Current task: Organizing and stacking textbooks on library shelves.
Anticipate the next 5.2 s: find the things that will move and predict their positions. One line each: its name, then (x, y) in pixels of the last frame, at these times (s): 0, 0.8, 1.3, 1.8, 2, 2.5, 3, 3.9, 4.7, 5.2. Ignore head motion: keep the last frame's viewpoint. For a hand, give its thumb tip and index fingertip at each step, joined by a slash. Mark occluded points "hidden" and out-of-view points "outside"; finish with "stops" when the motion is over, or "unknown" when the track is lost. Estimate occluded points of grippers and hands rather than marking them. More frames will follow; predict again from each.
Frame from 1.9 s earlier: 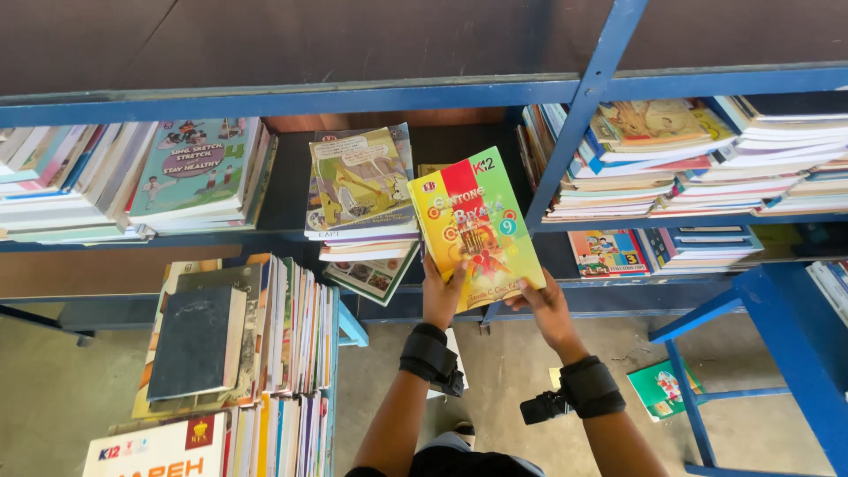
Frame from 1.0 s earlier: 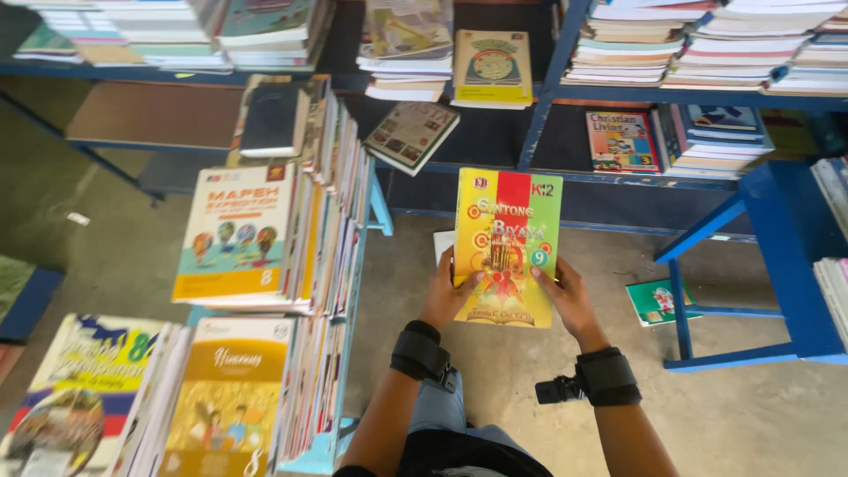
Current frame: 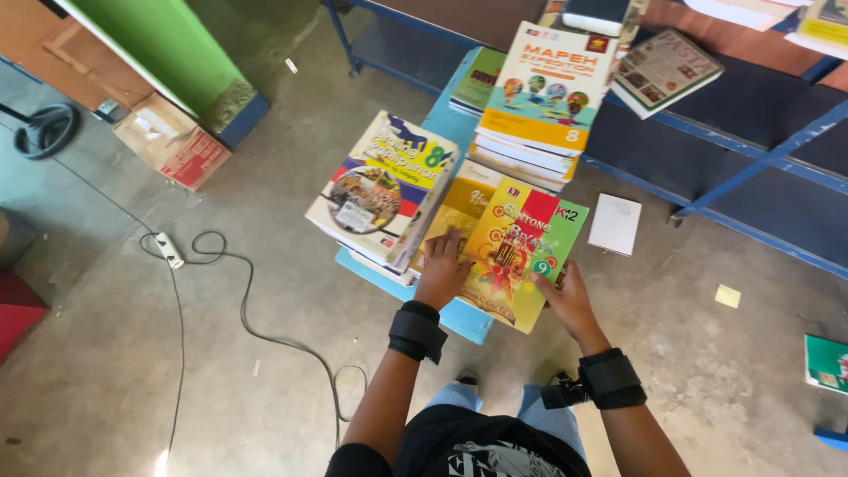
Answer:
yellow, red and green Gintong Biyaya textbook: (522, 252) (488, 234) (494, 232) (490, 222) stops
yellow Essential English textbook: (828, 19) (828, 19) (828, 19) (828, 19) (828, 19) (828, 19) (828, 19) (845, 18) outside (830, 140)
left hand: (470, 261)/(457, 230) (442, 247)/(435, 225) (459, 258)/(459, 232) (623, 278)/(632, 253) (707, 264)/(728, 240) (758, 225)/(781, 207) (767, 116)/(779, 100) (775, 51)/(782, 40) (780, 105)/(777, 70) (730, 181)/(737, 143)
right hand: (535, 275)/(549, 261) (506, 256)/(516, 230) (512, 258)/(523, 226) (631, 279)/(632, 244) (725, 262)/(732, 229) (802, 239)/(808, 214) (806, 153)/(814, 128) (843, 81)/(841, 97) outside (828, 200)/(833, 191)

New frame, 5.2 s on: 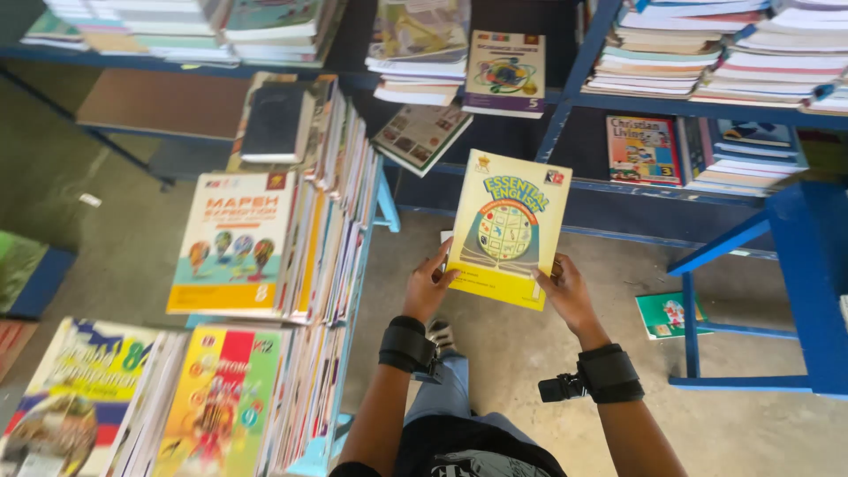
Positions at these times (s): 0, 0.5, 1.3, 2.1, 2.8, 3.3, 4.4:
yellow Essential English textbook: (509, 228) (445, 327) (265, 429) (252, 398) (243, 377) stops
left hand: (457, 274)/(449, 238) (375, 371)/(372, 337) outside/(167, 476) (181, 469)/(154, 446) (336, 422)/(330, 388) (496, 313)/(503, 293) (478, 107)/(459, 101)
right hand: (537, 271)/(543, 256) (475, 341)/(477, 320) (294, 447)/(316, 412) (262, 431)/(288, 371) (340, 390)/(335, 352) (512, 304)/(506, 281) (538, 108)/(550, 109)

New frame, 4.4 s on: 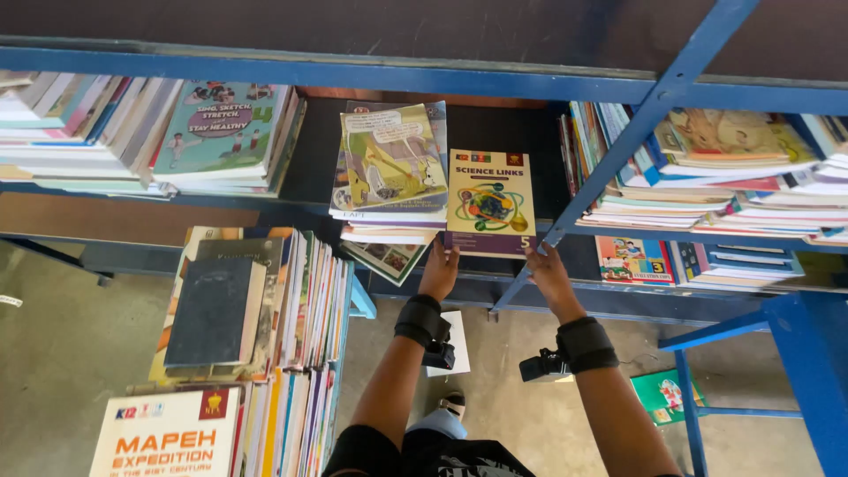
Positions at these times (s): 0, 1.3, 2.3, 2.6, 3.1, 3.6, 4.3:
white and purple Science Links textbook: (490, 203) (512, 362) outside outside outside outside outside
left hand: (459, 248)/(436, 232) (471, 407)/(450, 376) outside outside outside outside outside
right hand: (529, 250)/(541, 243) (549, 394)/(553, 383) outside outside outside outside outside

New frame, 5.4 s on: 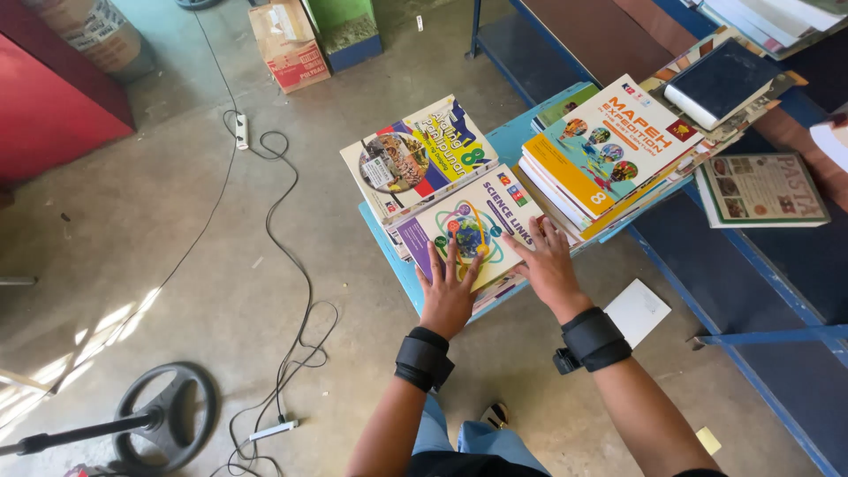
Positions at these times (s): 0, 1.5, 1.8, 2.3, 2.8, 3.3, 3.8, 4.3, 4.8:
white and purple Science Links textbook: (470, 232) (489, 223) stops
stack of textbooks with a yellow Tanglaw cover: hidden outside outside outside (835, 137) outside outside outside outside
left hand: (481, 292)/(483, 253) (749, 276)/(781, 238) (816, 209)/(828, 156) (835, 101)/(791, 83) (811, 111)/(790, 111) (826, 144)/(809, 138) (836, 184)/(826, 172) outside outside
right hand: (513, 270)/(504, 233) (760, 277)/(789, 244) (815, 235)/outside outside outside outside outside outside outside

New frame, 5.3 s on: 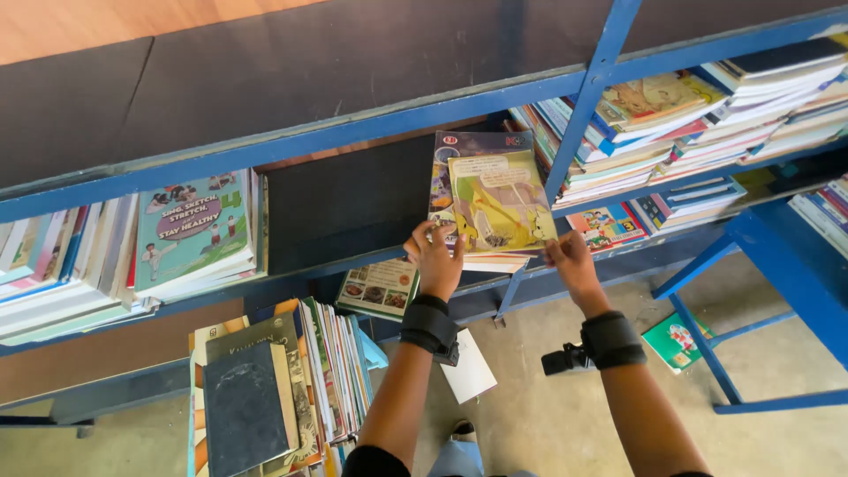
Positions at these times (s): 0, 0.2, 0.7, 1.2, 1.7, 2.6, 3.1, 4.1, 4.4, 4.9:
thin yellow comic-illustrated booklet: (501, 201) (507, 225) (526, 303) (540, 427) outside outside outside outside stops
left hand: (464, 238)/(450, 231) (473, 258)/(451, 233) (496, 360)/(495, 327) outside outside outside outside outside (570, 416)/(561, 384) (489, 269)/(477, 242)
right hand: (550, 241)/(556, 247) (554, 272)/(558, 280) (572, 332)/(566, 327) (600, 452)/(583, 427) outside outside outside outside (588, 405)/(571, 375) (521, 269)/(514, 228)

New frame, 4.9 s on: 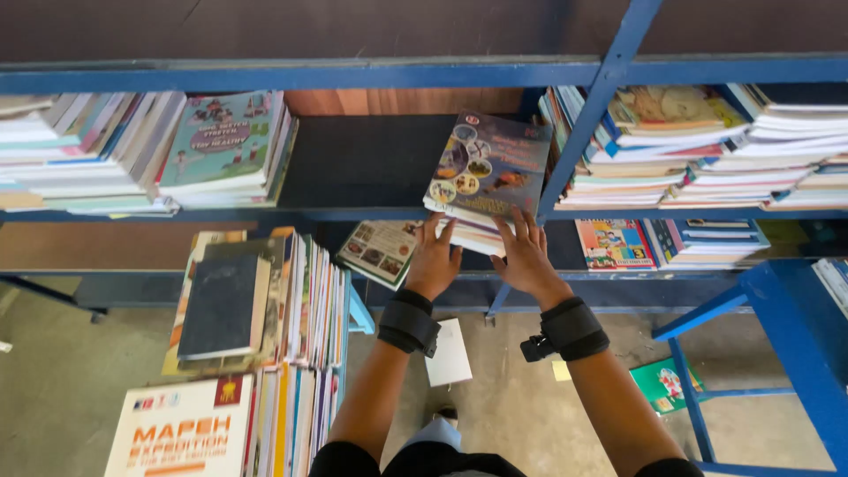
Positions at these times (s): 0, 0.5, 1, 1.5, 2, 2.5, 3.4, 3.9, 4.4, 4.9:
gray-blue textbook with circular photos: (489, 168) (489, 175) (486, 189) (501, 237) (497, 365) outside outside outside outside outside
left hand: (459, 249)/(454, 220) (454, 197)/(431, 189) (451, 220)/(434, 216) (457, 282)/(442, 265) (453, 434)/(431, 410) outside outside outside outside outside
right hand: (493, 258)/(496, 216) (484, 235)/(496, 207) (521, 252)/(536, 232) (546, 299)/(560, 277) (562, 432)/(571, 398) outside outside outside outside outside

